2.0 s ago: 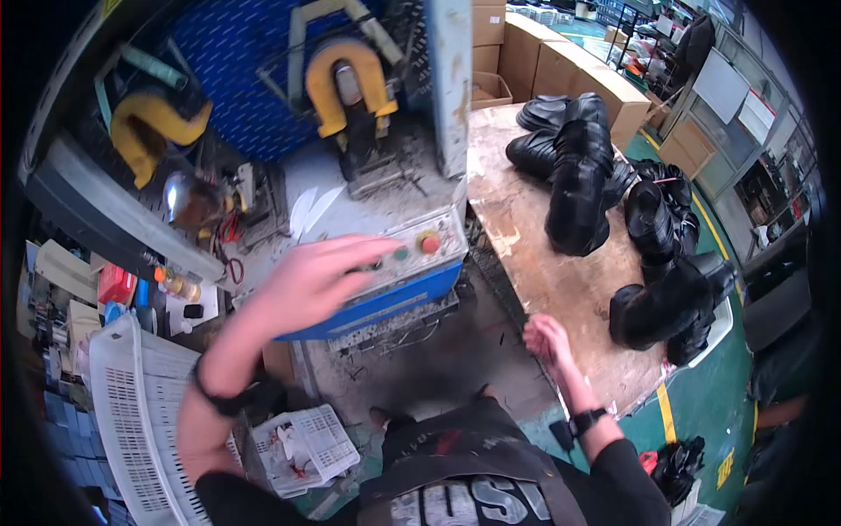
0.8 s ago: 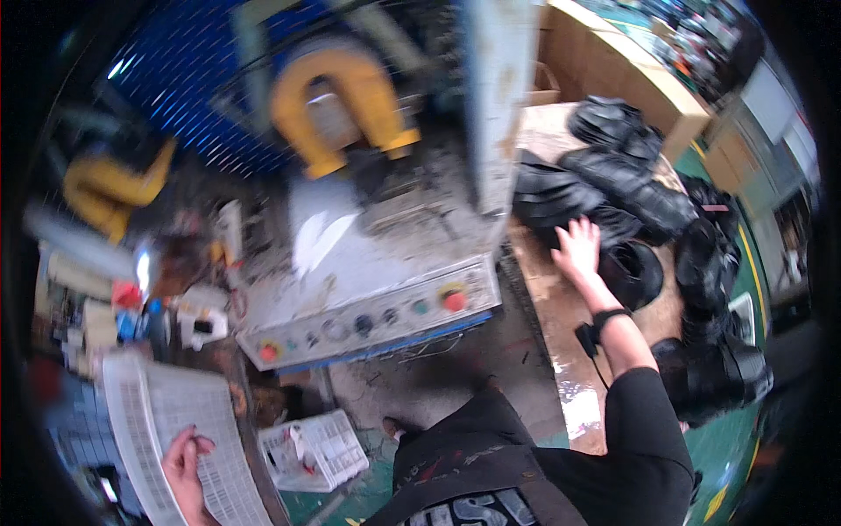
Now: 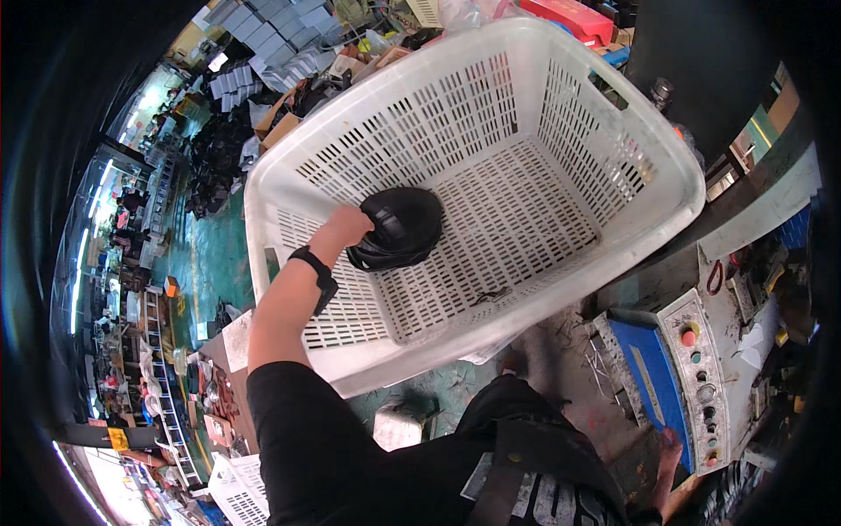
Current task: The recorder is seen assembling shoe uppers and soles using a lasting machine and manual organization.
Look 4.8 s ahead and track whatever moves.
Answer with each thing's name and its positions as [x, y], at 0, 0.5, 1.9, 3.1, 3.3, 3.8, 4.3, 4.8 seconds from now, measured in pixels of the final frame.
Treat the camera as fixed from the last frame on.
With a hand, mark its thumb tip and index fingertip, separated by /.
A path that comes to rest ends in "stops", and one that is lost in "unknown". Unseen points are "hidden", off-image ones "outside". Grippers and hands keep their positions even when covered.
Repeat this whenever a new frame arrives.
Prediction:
black leather shoe upper: [399, 217] [402, 215] [801, 342] [794, 320] [768, 297] [776, 281] [748, 234] hidden
left hand: [353, 231]/[364, 232] [384, 197]/[388, 196] unknown
right hand: [664, 435]/[665, 429] [653, 421]/[654, 414] unknown

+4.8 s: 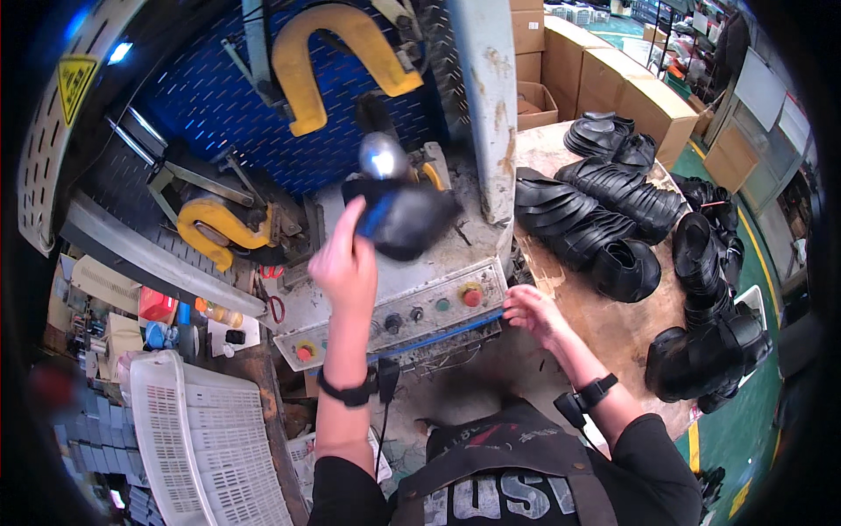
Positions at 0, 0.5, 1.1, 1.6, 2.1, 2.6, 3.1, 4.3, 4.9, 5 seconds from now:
black leather shoe upper: [401, 218] [550, 286] [634, 283] [656, 277] [778, 319] [758, 345] [740, 350] hidden hidden hidden
left hand: [366, 236]/[368, 209] [546, 388]/[562, 373] [595, 357]/[605, 342] [621, 339]/[631, 327] [727, 347]/[749, 346] [763, 350]/[774, 347] [750, 356]/[764, 345] [548, 215]/[542, 197] [522, 170]/[512, 170] [529, 170]/[517, 173]
right hand: [516, 291]/[505, 292] [578, 309]/[551, 291] [645, 311]/[638, 291] [666, 309]/[658, 294] [772, 366]/[780, 350] [763, 354]/[760, 348] [745, 357]/[741, 351] [606, 323]/[600, 325] [558, 259]/[561, 264] [563, 246]/[562, 252]

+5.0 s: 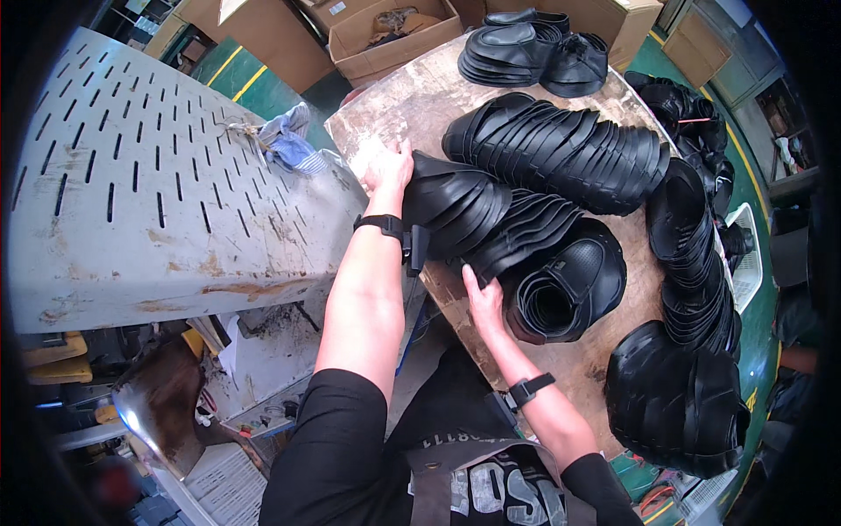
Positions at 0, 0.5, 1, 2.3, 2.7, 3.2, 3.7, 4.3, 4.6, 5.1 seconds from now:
long stack of black shoe uppers: [506, 237] [508, 220] [514, 267] [534, 278] [526, 274] [470, 411] outside outside outside outside
small stack of black shoe uppers: hidden hidden hidden hidden hidden hidden outside outside outside [290, 513]
left hand: [406, 144]/[394, 147] [422, 164]/[398, 164] [436, 334]/[379, 268] [462, 331]/[438, 292] [436, 315]/[420, 282] [359, 486]/[344, 450] outside outside outside outside/[281, 521]
right hand: [467, 269]/[474, 264] [501, 215]/[507, 209] [567, 255]/[546, 231] [611, 261]/[596, 263] [605, 275]/[585, 263] [607, 372]/[589, 349] [254, 506]/[247, 484] [193, 514]/[200, 508] [215, 505]/[219, 491] outside/[218, 520]

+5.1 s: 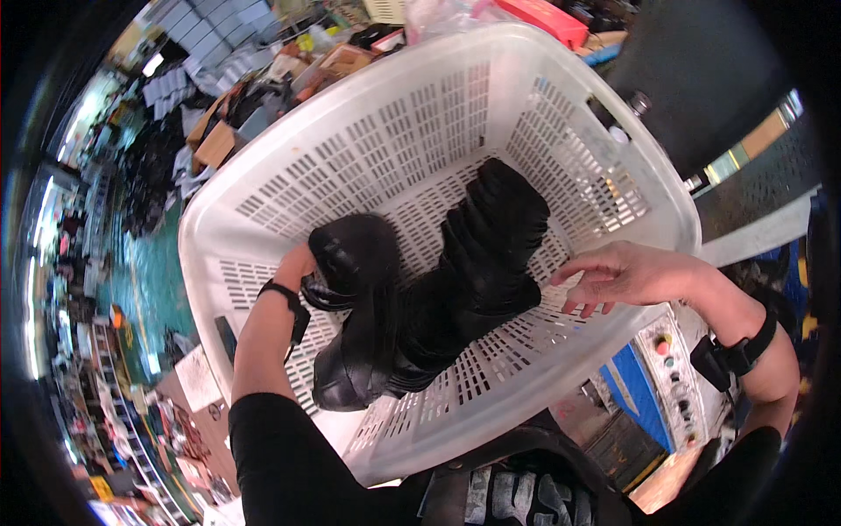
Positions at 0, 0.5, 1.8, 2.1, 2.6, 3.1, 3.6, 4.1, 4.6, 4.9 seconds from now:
small stack of black shoe uppers: [352, 260] [350, 196] [549, 297] [520, 304] [501, 307] [613, 422] hidden hidden hidden hidden
black leather shoe upper: hidden hidden [665, 389] [625, 372] [610, 309] [714, 428] hidden hidden hidden hidden
left hand: [326, 257]/[332, 246] [277, 193]/[293, 183] [531, 249]/[513, 264] [517, 249]/[501, 262] [438, 322]/[437, 309] [718, 377]/[760, 311] [729, 481]/[727, 474] [783, 392]/[780, 389] unknown
right hand: [577, 295]/[564, 286] [610, 332]/[591, 313] [564, 342]/[553, 319] [545, 305]/[539, 291] [589, 229]/[581, 221] unknown

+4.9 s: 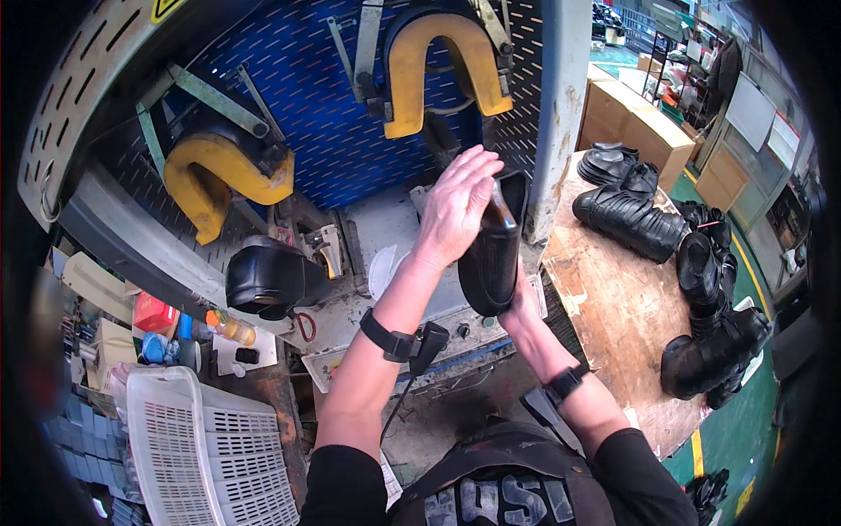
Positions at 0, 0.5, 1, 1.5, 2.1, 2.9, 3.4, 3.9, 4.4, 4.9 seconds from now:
black leather shoe upper: [273, 279] [273, 279] [273, 279] [272, 279] [353, 356] [619, 325] [621, 317] stops
black leather shoe upper: [493, 247] [494, 192] [515, 192] [508, 190] [481, 172] [469, 182] stops
black leather shoe upper: hidden hidden hidden hidden hidden hidden hidden hidden [190, 505] [137, 484]
left hand: [491, 179]/[497, 167] [506, 260]/[513, 225] [282, 349]/[297, 343] [243, 308]/[225, 288] [397, 417]/[395, 403] [592, 393]/[620, 373] [563, 388]/[574, 374] [177, 492]/[169, 476] [217, 487]/[216, 478] [163, 475]/[167, 467]
right hand: [518, 256]/[498, 254] [511, 243]/[501, 248] [497, 194]/[489, 203] [508, 210]/[500, 218] [489, 191]/[481, 203] [648, 335]/[633, 326] [626, 378]/[618, 375] [501, 355]/[497, 355] [392, 399]/[393, 398] [331, 403]/[330, 399]

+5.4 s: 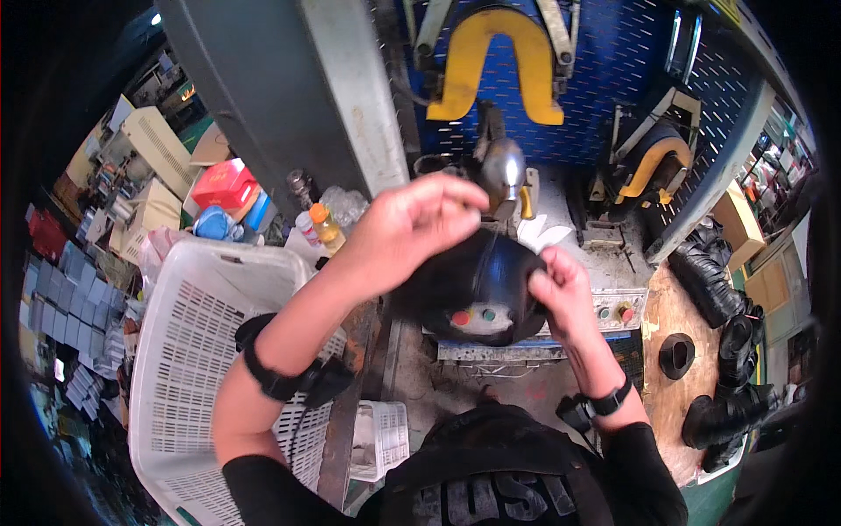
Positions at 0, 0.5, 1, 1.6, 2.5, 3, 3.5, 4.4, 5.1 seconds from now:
black leather shoe upper: [653, 187] [653, 187] [653, 187] [653, 187] [653, 187] [653, 187] [653, 187] [713, 328] [726, 385]
black leather shoe upper: [470, 287] [527, 215] [510, 215] [511, 194] [482, 185] [515, 192] [515, 192] [515, 192] hidden
left hand: [472, 222]/[483, 205] [508, 113]/[519, 143] [522, 169]/[526, 165] [409, 232]/[454, 210] [539, 264]/[548, 268] [640, 200]/[637, 199] [641, 185]/[627, 164] [653, 407]/[670, 388] [670, 421]/[684, 418]
right hand: [523, 279]/[529, 274] [548, 182]/[537, 184] [518, 239]/[498, 237] [516, 208]/[512, 208] [490, 196]/[491, 200] [640, 324]/[633, 323] [649, 341]/[644, 339] [680, 367]/[678, 351] [691, 419]/[692, 416]

